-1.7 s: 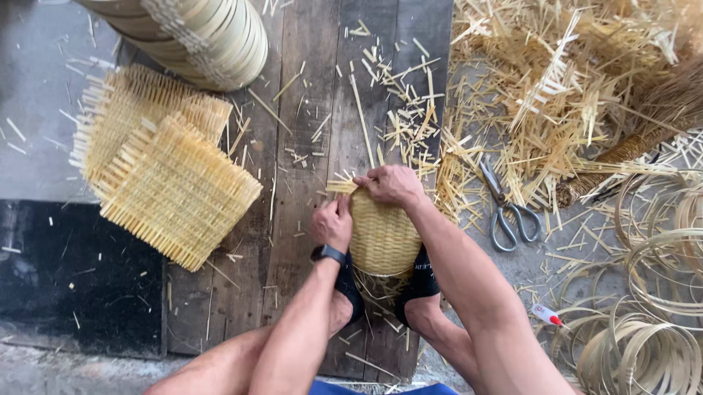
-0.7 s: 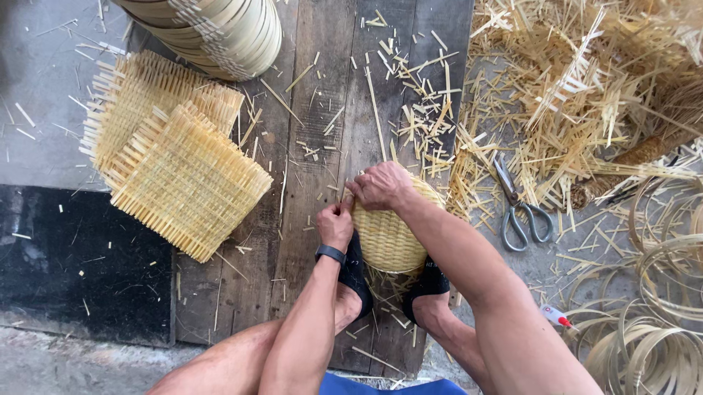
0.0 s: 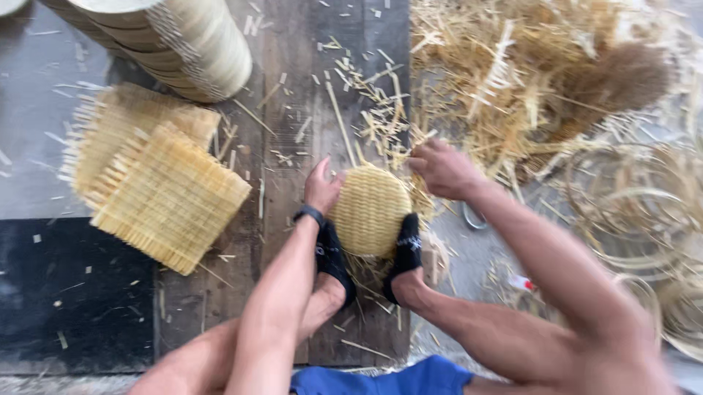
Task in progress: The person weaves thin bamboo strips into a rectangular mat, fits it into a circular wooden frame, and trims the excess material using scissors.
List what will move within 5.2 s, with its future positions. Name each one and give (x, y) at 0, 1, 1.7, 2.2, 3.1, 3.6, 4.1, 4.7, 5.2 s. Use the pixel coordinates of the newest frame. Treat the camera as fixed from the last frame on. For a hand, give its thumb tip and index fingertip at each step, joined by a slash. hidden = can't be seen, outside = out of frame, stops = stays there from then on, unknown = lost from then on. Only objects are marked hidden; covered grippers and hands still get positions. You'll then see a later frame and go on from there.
round woven bamboo tray: (370, 211) (381, 213) (373, 206) (369, 204) (381, 206) stops
round wooden mold with block handle: hidden (382, 214) (373, 207) (370, 205) (383, 207) stops
large metal scissors: (473, 215) (470, 193) (464, 197) (445, 220) (425, 200) (437, 199) (437, 203) (435, 199) (434, 197)
left hand: (346, 173)/(327, 158) (365, 248)/(406, 205) (375, 234)/(400, 197) (387, 220)/(374, 175) (408, 216)/(380, 177) (402, 232)/(395, 184) (406, 240)/(389, 173) (411, 208)/(371, 179) (410, 222)/(390, 177)
right hand: (416, 169)/(406, 162) (477, 220)/(488, 205) (447, 210)/(453, 213) (441, 232)/(456, 238) (437, 209)/(450, 201) (440, 205)/(456, 203) (449, 210)/(457, 200) (438, 208)/(457, 196) (435, 200)/(452, 187)

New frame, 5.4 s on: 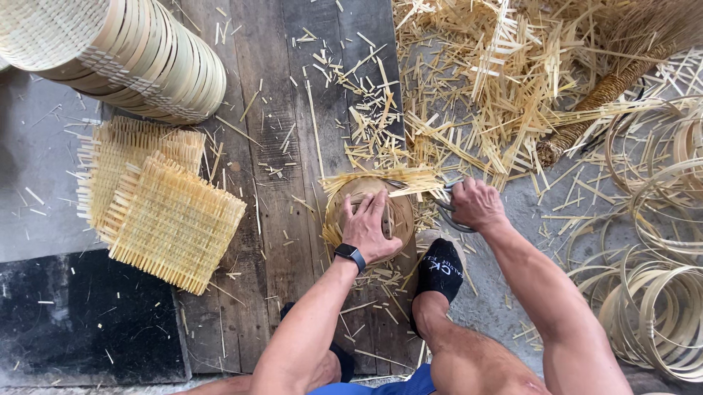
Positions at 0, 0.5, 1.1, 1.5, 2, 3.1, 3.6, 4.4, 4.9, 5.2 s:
round woven bamboo tray: (369, 218) (371, 221) (371, 218) (373, 217) (365, 217) (370, 219) (373, 223) (375, 225) (374, 226) (381, 232)
round wooden mold with block handle: (370, 218) (372, 221) (373, 218) (374, 217) (366, 215) (371, 220) (374, 223) (376, 225) (373, 228) (380, 236)
large metal scissors: (436, 194) (441, 195) (433, 192) (433, 192) (434, 194) (477, 195) (427, 204) (479, 219) (477, 180) (474, 181)
left hand: (396, 240)/(381, 188) (383, 254)/(395, 211) (393, 227)/(361, 189) (390, 235)/(378, 190) (391, 202)/(344, 191) (392, 241)/(384, 200) (386, 251)/(399, 218) (386, 255)/(400, 225) (363, 186)/(359, 174) (391, 197)/(384, 190)
right hand: (457, 197)/(463, 193) (459, 203)/(461, 192) (456, 201)/(456, 186) (453, 203)/(465, 198) (446, 213)/(461, 195) (465, 202)/(502, 202) (436, 225)/(455, 209) (480, 234)/(493, 230) (474, 209)/(498, 199) (414, 219)/(417, 214)

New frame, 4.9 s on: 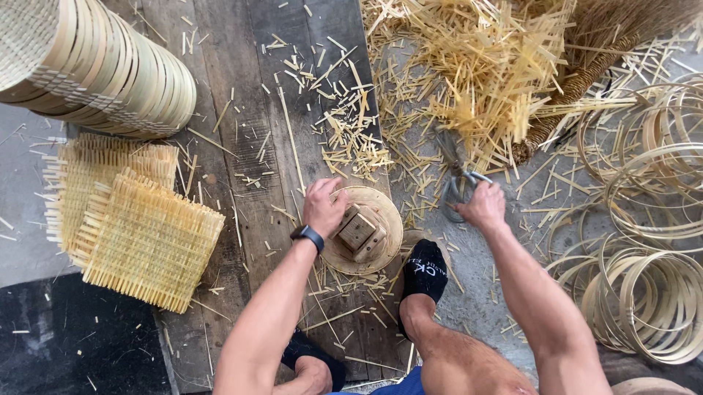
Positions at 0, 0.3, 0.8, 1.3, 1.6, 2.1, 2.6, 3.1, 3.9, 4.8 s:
round woven bamboo tray: (359, 229) (368, 234) (371, 235) (356, 213) (363, 217) (371, 210) (361, 217) (380, 208) (365, 225) (361, 227)
round wooden mold with block handle: (358, 232) (367, 238) (369, 238) (359, 234) (366, 239) (377, 230) (363, 237) (382, 228) (369, 246) hidden
left hand: (345, 190)/(341, 178) (375, 198)/(368, 191) (379, 197)/(371, 192) (325, 225)/(319, 209) (348, 226)/(353, 200) (350, 228)/(341, 201) (350, 222)/(349, 196) (355, 221)/(357, 199) (367, 239)/(354, 215) (322, 190)/(327, 196)
right hand: (459, 203)/(482, 192) (399, 219)/(402, 213) (401, 217)/(406, 214) (390, 228)/(392, 218) (375, 230)/(369, 190) (393, 216)/(388, 198) (375, 232)/(365, 204) (399, 219)/(396, 201) (378, 240)/(375, 220) (396, 198)/(398, 205)

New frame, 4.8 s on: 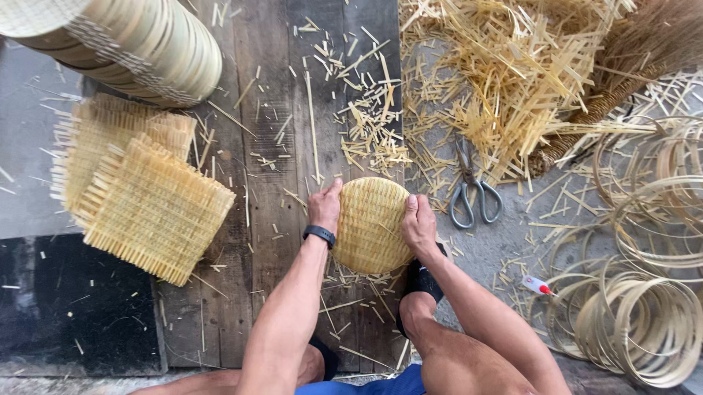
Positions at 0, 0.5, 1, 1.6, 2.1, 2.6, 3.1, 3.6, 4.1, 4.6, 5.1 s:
round woven bamboo tray: (372, 225) (380, 227) (382, 220) (380, 224) (354, 215) (363, 210) (342, 221) (340, 219) (300, 27) outside outside
round wooden mold with block handle: hidden hidden hidden hidden (371, 214) (378, 229) (438, 229) (436, 233) (443, 233) (369, 203) (362, 202)
left hand: (337, 184)/(340, 190) (372, 213)/(359, 192) (366, 197)/(362, 177) (341, 193)/(337, 207) (322, 196)/(332, 176) (333, 209)/(343, 201) (294, 227)/(282, 220) (325, 255)/(321, 261) (323, 147)/(315, 137) (329, 198)/(323, 187) (208, 245)/(155, 235)
right hand: (411, 199)/(411, 207) (393, 215)/(415, 175) (379, 209)/(386, 183) (398, 211)/(400, 193) (374, 270)/(394, 243) (382, 226)/(384, 218) (462, 234)/(450, 216) (457, 238)/(444, 223) (464, 235)/(454, 220) (411, 216)/(398, 209) (429, 229)/(419, 228)

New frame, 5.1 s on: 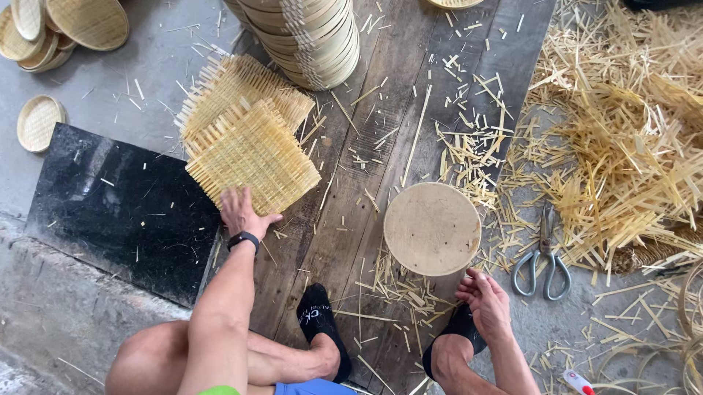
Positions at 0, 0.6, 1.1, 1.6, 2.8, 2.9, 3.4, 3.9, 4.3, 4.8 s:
square woven bamboo mat: (254, 162) (266, 145) (443, 231) (437, 227) (449, 213) (448, 212) (448, 216) (458, 214) stops
thin bamboo hoop: hidden hidden hidden hidden hidden hidden outside (521, 256) (518, 310) (535, 311)
left hand: (274, 214)/(237, 188) (265, 174)/(269, 165) (415, 269)/(415, 243) (386, 218)/(382, 213) (425, 265)/(455, 228) (424, 265)/(455, 227) (428, 267)/(459, 229) (481, 198)/(493, 210) (478, 246)/(483, 260) (489, 301)/(483, 307)
right hand: (481, 276)/(469, 272) (478, 266)/(466, 264) (473, 247)/(475, 238) (474, 243)/(478, 238) (688, 362)/outside (681, 369)/outside (690, 350)/(691, 346) (561, 353)/(554, 331) (595, 273)/(575, 299) (634, 334)/(601, 332)

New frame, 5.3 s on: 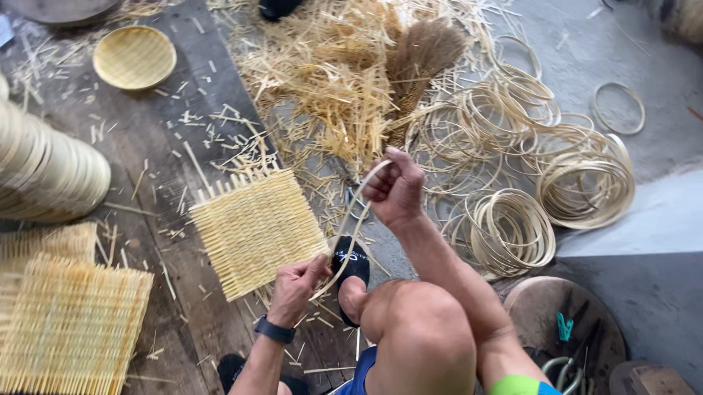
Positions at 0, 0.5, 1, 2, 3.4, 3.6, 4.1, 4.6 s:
thin bamboo hoop: (351, 230) (317, 250) hidden hidden hidden hidden hidden hidden
thin bamboo hoop: hidden hidden hidden (313, 200) (228, 218) (243, 211) (281, 299) (232, 252)
left hand: (324, 260)/(330, 279) (258, 252)/(264, 259) (260, 260)/(255, 255) (239, 201)/(256, 201) (166, 235)/(171, 228) (167, 231)/(189, 245) (196, 222)/(233, 255) (121, 255)/(158, 254)
right hand: (389, 148)/(405, 179) (364, 172)/(360, 188) (463, 169)/(477, 172) (357, 151)/(347, 172) (270, 263)/(255, 242) (264, 243)/(240, 235) (226, 265)/(228, 257) (253, 166)/(255, 174)

